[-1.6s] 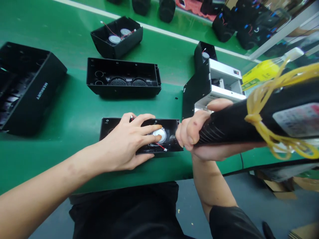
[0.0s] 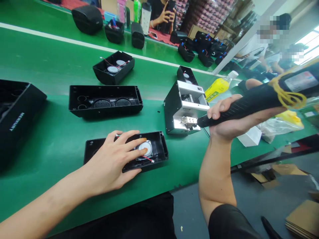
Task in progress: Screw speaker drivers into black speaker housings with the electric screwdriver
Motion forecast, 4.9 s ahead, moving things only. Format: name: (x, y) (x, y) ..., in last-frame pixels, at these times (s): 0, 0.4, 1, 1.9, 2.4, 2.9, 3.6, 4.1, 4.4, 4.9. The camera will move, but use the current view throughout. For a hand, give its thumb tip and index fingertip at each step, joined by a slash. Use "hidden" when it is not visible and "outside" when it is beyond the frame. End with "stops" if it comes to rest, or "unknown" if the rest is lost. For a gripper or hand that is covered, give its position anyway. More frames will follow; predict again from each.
black electric screwdriver with yellow cord: (254, 101) (239, 128) (212, 128) (149, 127) (157, 137) (166, 149) (266, 90) (275, 121) (231, 124) (150, 128)
left hand: (138, 166)/(147, 153) (125, 173)/(138, 152) (129, 169)/(141, 150) (130, 170)/(141, 151) (129, 170)/(142, 151) (128, 169)/(140, 153) (126, 164)/(140, 152) (113, 172)/(122, 152) (112, 175)/(120, 157) (113, 172)/(119, 157)
right hand: (291, 96)/(246, 83) (268, 104)/(252, 122) unknown

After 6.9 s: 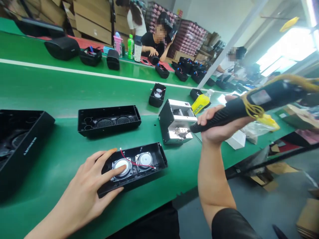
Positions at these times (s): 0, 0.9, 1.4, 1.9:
black electric screwdriver with yellow cord: (239, 108) (245, 127) (126, 153) (108, 151)
left hand: (116, 181)/(124, 169) (110, 187)/(118, 168) (116, 192)/(119, 171) (116, 189)/(117, 172)
right hand: (268, 112)/(222, 101) (288, 132)/(228, 109) (146, 151)/(106, 130) (132, 154)/(86, 138)

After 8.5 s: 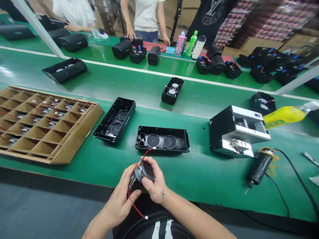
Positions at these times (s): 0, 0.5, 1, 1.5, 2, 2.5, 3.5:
round speaker driver with red wire: (135, 176) (124, 168) (131, 169) (131, 163) (158, 134) (153, 139) (154, 140)
round speaker driver with red wire: (145, 172) (187, 182) (195, 177) (202, 166) (173, 135) (172, 140) (170, 141)
left hand: (138, 185)/(137, 165) (127, 168)/(127, 163) (137, 183)/(135, 162) (129, 169)/(131, 154) (159, 135)/(156, 128) (152, 144)/(155, 136) (152, 145)/(155, 136)
right hand: (141, 182)/(140, 160) (190, 167)/(182, 174) (203, 172)/(202, 170) (202, 173)/(198, 158) (175, 138)/(173, 127) (173, 146)/(172, 135) (169, 147)/(168, 136)

